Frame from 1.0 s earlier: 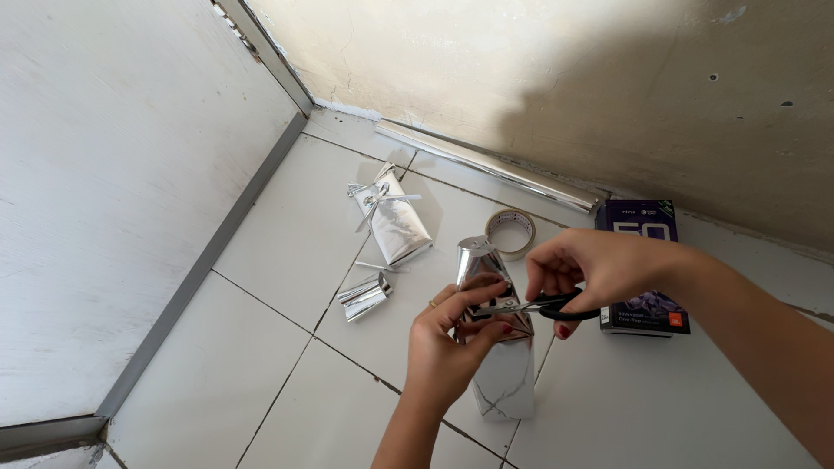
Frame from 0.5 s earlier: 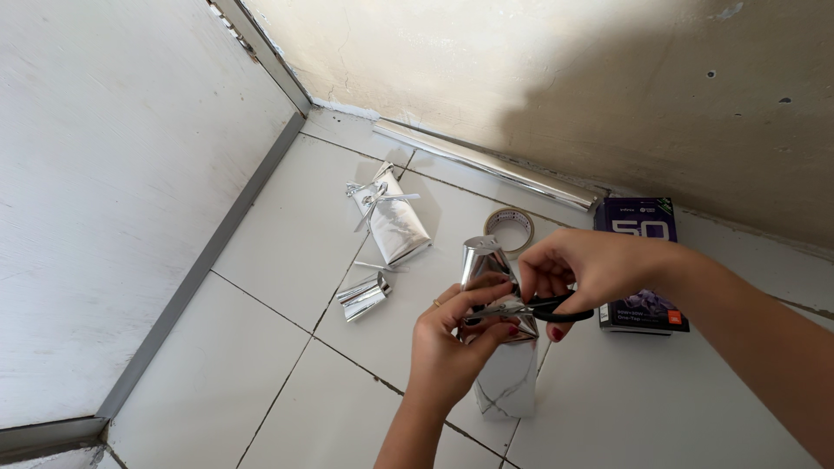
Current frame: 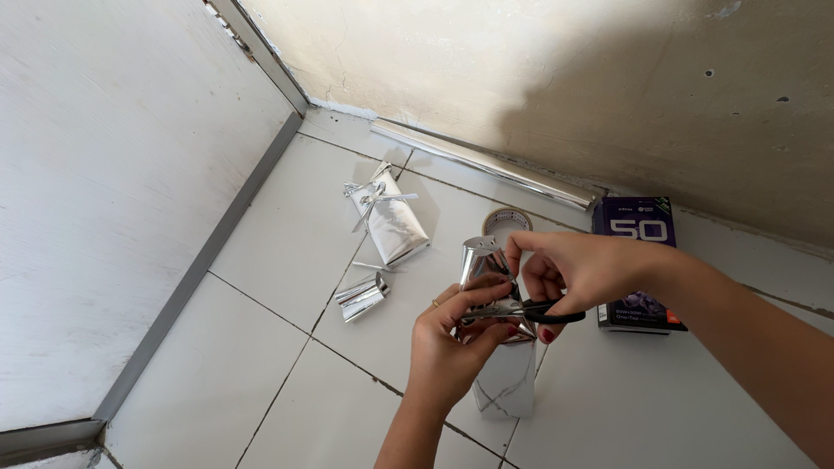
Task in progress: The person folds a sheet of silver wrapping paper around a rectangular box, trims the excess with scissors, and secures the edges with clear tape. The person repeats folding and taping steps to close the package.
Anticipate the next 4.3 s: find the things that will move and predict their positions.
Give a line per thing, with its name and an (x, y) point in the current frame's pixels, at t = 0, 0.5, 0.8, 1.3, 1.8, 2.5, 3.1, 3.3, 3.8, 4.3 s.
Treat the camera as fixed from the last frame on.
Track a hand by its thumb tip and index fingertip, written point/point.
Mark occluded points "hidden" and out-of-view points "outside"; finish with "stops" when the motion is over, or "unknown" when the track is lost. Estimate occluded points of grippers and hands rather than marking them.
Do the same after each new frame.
black-handled scissors: (524, 311) (519, 313) (577, 284) (501, 322) stops
box in silver wrapping paper: (504, 367) (504, 368) (501, 366) (487, 366) (477, 345) (449, 377) (375, 403) (375, 390) (369, 387) (356, 377)
silver paper offcut: (485, 264) (480, 259) (468, 265) (426, 271) (383, 297) (362, 302) (337, 307) (326, 309) stops
left hand: (512, 329)/(507, 289) (512, 332)/(507, 281) (497, 326)/(486, 273) (464, 309)/(444, 268) (398, 313)/(402, 300) (402, 322)/(401, 290) (335, 384)/(342, 373) (345, 384)/(335, 374) (335, 391)/(336, 377) (335, 385)/(327, 382)
right hand: (536, 320)/(515, 278) (535, 320)/(516, 281) (586, 295)/(562, 283) (528, 355)/(491, 309) (494, 353)/(482, 333) (467, 355)/(462, 269) (410, 379)/(400, 346) (411, 377)/(398, 349) (407, 372)/(386, 356) (384, 368)/(374, 363)

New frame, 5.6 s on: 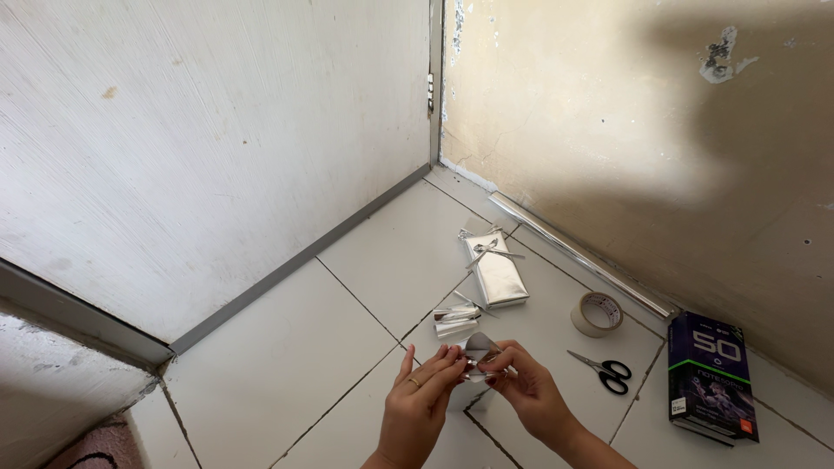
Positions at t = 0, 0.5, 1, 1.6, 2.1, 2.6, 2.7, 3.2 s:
right hand: (494, 379)/(492, 376) (489, 368)/(491, 376) (489, 368)/(485, 359) (495, 357)/(491, 344) (496, 359)/(491, 344) (499, 358)/(492, 345) (502, 354)/(493, 342) (498, 356)/(489, 350)

